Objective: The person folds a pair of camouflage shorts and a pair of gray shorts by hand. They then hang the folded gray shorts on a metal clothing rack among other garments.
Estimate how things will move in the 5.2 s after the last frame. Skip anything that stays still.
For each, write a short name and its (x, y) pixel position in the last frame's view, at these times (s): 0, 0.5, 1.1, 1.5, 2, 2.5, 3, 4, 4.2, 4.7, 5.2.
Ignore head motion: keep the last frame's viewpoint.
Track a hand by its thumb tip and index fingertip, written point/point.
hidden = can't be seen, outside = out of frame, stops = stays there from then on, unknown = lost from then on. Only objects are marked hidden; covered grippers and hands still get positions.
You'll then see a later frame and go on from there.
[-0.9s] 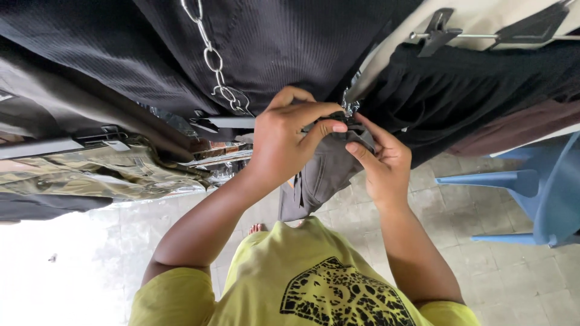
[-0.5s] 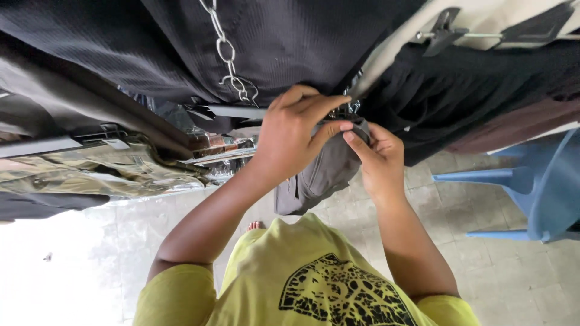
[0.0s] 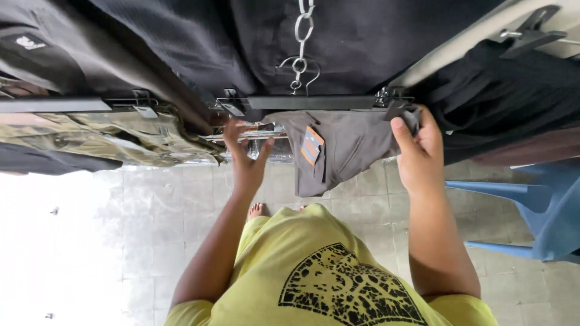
gray shorts with orange tag: (340, 145) (345, 149) (317, 158) (366, 164) (357, 180) (358, 166) (351, 154) (327, 157) (302, 156) (242, 153) (232, 160)
black clip hanger: (310, 102) (334, 109) (335, 116) (305, 113) (314, 120) (307, 114) (318, 111) (341, 126) (311, 120) (245, 122) (245, 122)
left hand: (272, 141)/(236, 122) (260, 134)/(250, 145) (211, 148)/(208, 147) (362, 172)/(363, 156) (426, 141)/(430, 123) (420, 128)/(420, 108) (292, 151)/(276, 138) (246, 139)/(245, 130) (236, 140)/(235, 132) (188, 139)/(195, 137) (179, 142)/(183, 130)
right hand: (395, 120)/(399, 106) (407, 121)/(420, 93) (409, 128)/(421, 100) (392, 142)/(397, 131) (408, 149)/(417, 158) (419, 140)/(424, 146) (427, 131)/(429, 136) (424, 131)/(431, 125) (384, 156)/(394, 153) (198, 139)/(192, 109) (188, 127)/(199, 116)

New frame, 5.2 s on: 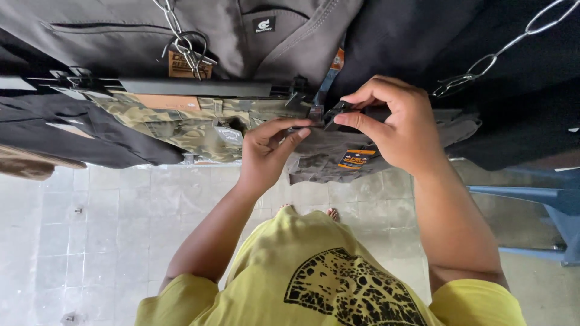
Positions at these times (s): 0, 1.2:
gray shorts with orange tag: (349, 152) (379, 140)
black clip hanger: (385, 114) (419, 105)
left hand: (305, 133)/(308, 122) (292, 151)/(287, 136)
right hand: (334, 117)/(345, 107) (386, 171)/(395, 170)

